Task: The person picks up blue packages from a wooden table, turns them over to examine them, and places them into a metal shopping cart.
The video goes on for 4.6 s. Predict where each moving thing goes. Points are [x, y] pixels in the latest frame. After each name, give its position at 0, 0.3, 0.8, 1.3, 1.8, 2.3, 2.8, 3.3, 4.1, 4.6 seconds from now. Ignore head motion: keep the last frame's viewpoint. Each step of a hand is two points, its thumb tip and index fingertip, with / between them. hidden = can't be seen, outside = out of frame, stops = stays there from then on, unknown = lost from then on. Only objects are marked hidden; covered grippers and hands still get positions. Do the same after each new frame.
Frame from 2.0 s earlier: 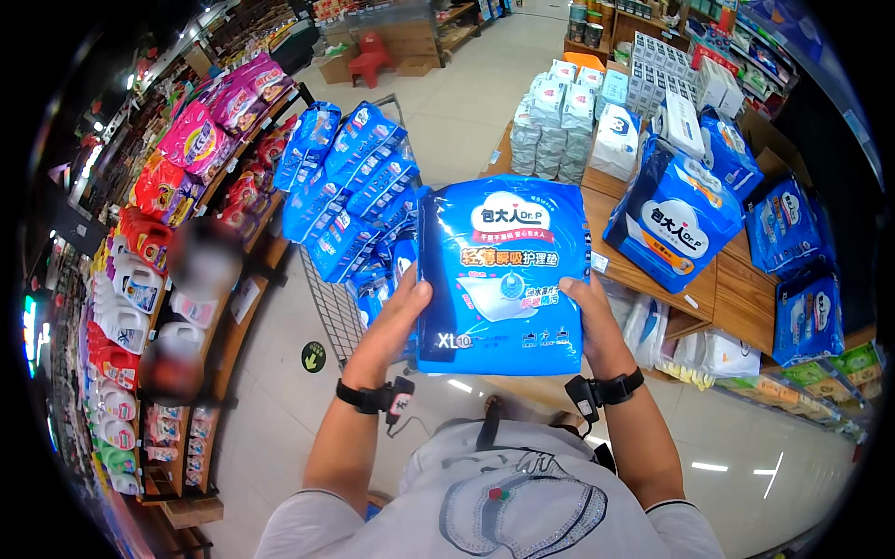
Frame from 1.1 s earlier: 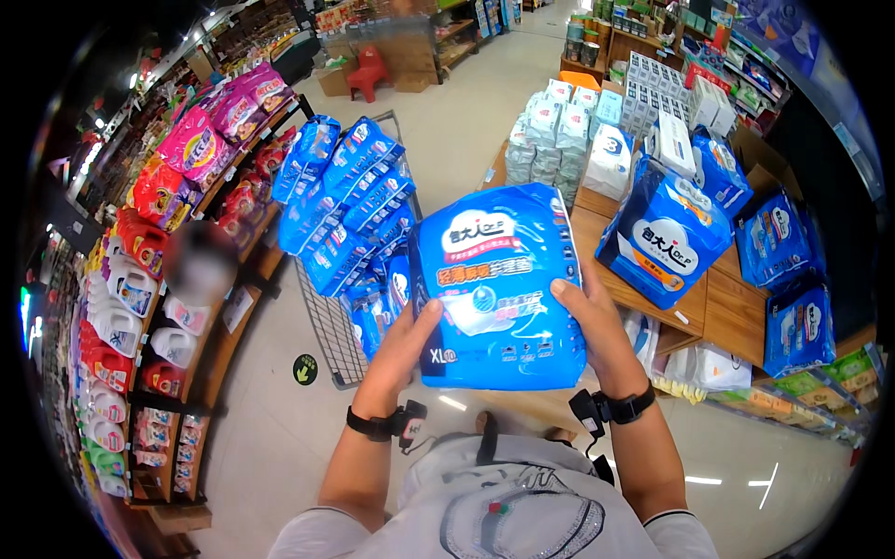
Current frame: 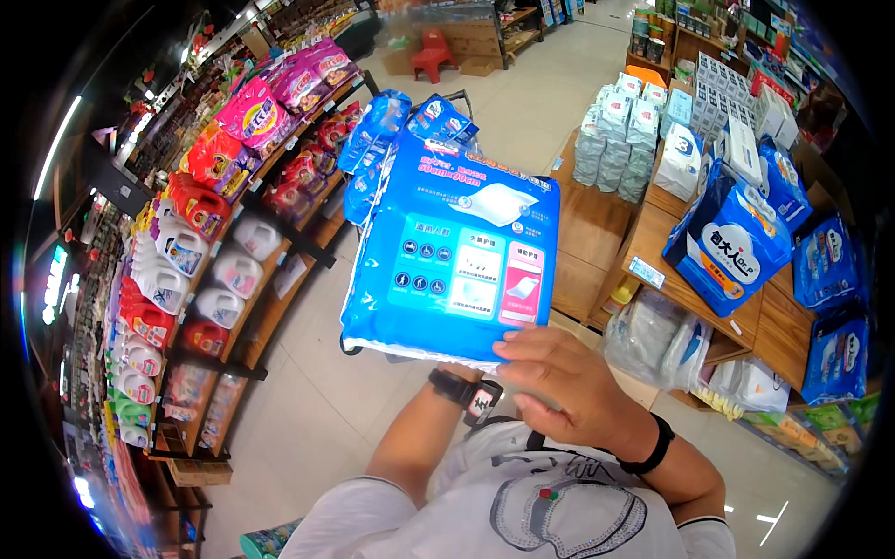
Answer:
blue Dr.P XL care pad package: [453, 254] [465, 243] [539, 240] [579, 274] [606, 268] [595, 286] [574, 280] [547, 301] [616, 368] [734, 401]
left hand: [472, 279]/[513, 271] [504, 263]/[529, 242] [479, 251]/[500, 234] [494, 261]/[487, 243] [476, 251]/[508, 245] [510, 307]/[508, 262] [501, 320]/[497, 279] [509, 287]/[523, 277] [573, 340]/[588, 336] [692, 343]/[698, 348]
right hand: [527, 392]/[510, 365] [568, 325]/[557, 289] [612, 298]/[603, 242] [638, 295]/[625, 267] [664, 287]/[628, 277] [641, 324]/[627, 288] [607, 367]/[622, 304] [571, 403]/[610, 298] [679, 444]/[677, 391] [766, 465]/[773, 416]

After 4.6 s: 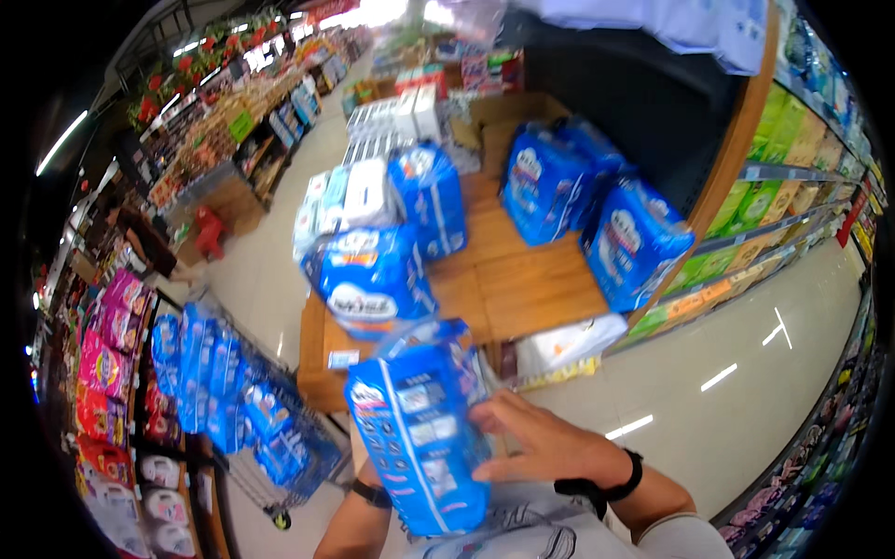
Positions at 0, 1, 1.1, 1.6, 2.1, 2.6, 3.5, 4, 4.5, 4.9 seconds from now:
blue Dr.P XL care pad package: [420, 430] [598, 260] [594, 253] [583, 260] stops
blue Dr.P XL care pad package: [277, 433] [277, 433] [277, 433] [277, 433] [277, 433] [269, 420] [241, 414] [286, 426] [275, 420] [274, 421]
left hand: [396, 392]/[419, 386] [577, 295]/[551, 269] [580, 284]/[553, 259] [535, 331]/[524, 319] [299, 455]/[308, 460] [267, 420]/[273, 435] [214, 391]/[230, 401] [249, 438]/[270, 431] [240, 433]/[258, 426] [239, 433]/[259, 425]
right hand: [476, 478]/[475, 418] [597, 322]/[617, 295] [597, 313]/[616, 289] [554, 365]/[553, 363] [418, 405]/[419, 402] [349, 444]/[357, 440] [269, 417]/[279, 376] [302, 404]/[316, 390] [295, 397]/[309, 385] [291, 397]/[304, 387]

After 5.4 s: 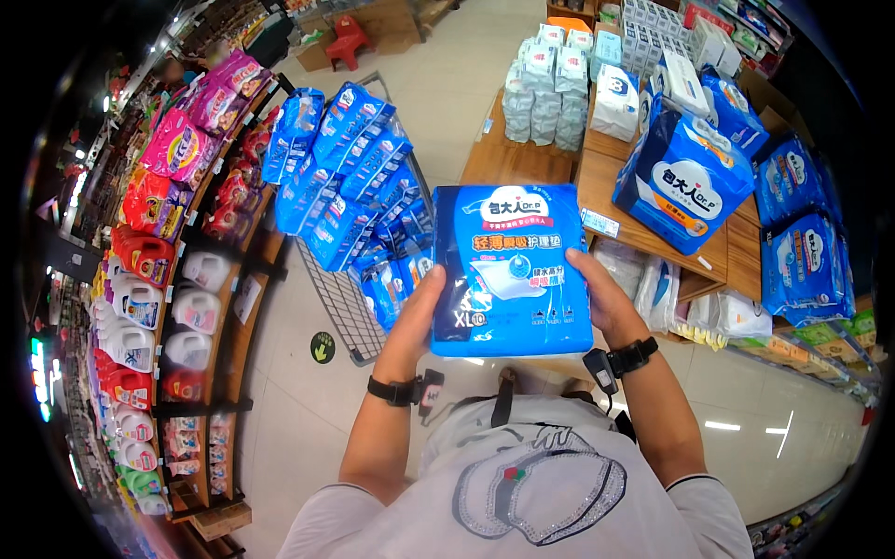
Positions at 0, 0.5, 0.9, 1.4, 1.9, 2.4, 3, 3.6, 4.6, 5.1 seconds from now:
blue Dr.P XL care pad package: [509, 270] [508, 270] [507, 266] [508, 262] [506, 251] [371, 258] [361, 260] [368, 256] [476, 220] [498, 248]
left hand: [438, 266]/[460, 263] [446, 277]/[458, 267] [447, 282]/[444, 261] [445, 275]/[444, 255] [438, 267]/[444, 250] [375, 277]/[437, 254] [390, 264]/[455, 246] [391, 254]/[467, 235] [417, 248]/[435, 235] [433, 248]/[436, 247]
right hand: [569, 250]/[550, 245] [569, 251]/[550, 245] [577, 253]/[559, 233] [581, 247]/[563, 228] [560, 246]/[567, 207] [419, 408]/[381, 372] [426, 416]/[399, 401] [411, 412]/[388, 402] [554, 230]/[524, 216] [580, 219]/[540, 224]

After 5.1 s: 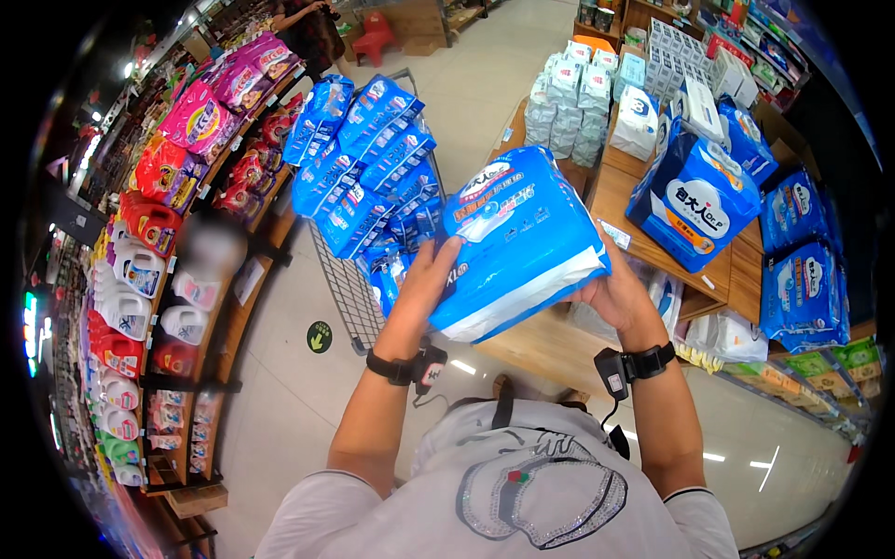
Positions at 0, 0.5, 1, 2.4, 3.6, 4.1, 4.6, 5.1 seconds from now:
blue Dr.P XL care pad package: [517, 245] [525, 246] [521, 258] [584, 272] [806, 266] [820, 244] [795, 203] [788, 192]
left hand: [456, 238]/[456, 240] [458, 250]/[440, 228] [458, 262]/[438, 228] [495, 284]/[491, 243] [783, 280]/[759, 250] [790, 287]/[779, 237] [777, 221]/[748, 198] [778, 200]/[753, 179]
right hand: [599, 223]/[560, 226] [624, 245]/[579, 241] [583, 310]/[563, 268] [598, 337]/[597, 279] [740, 302]/[762, 292] [762, 276]/[782, 270] [748, 249]/[767, 242] [739, 241]/[754, 229]

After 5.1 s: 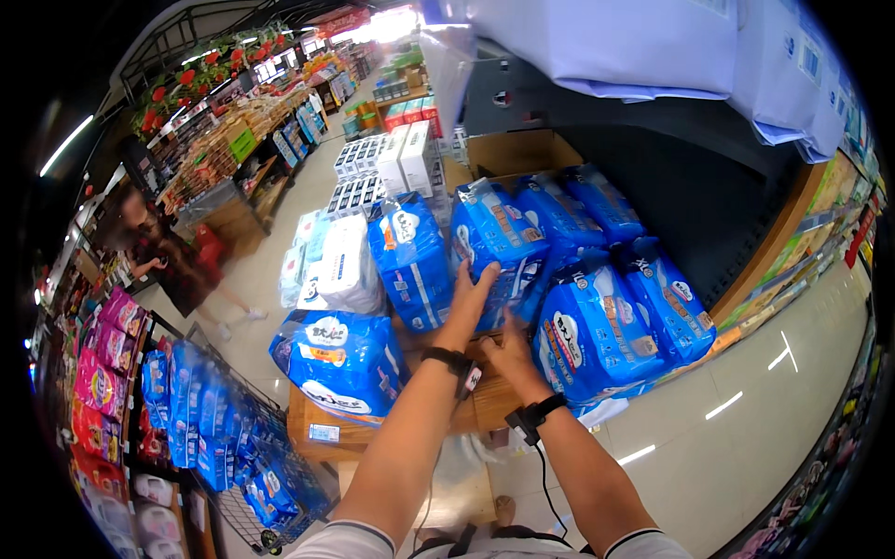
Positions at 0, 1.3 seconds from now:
blue Dr.P XL care pad package: [498, 249] [389, 289]
left hand: [495, 266]/[471, 258] [270, 489]/[278, 488]
right hand: [485, 340]/[507, 305] [326, 493]/[331, 485]

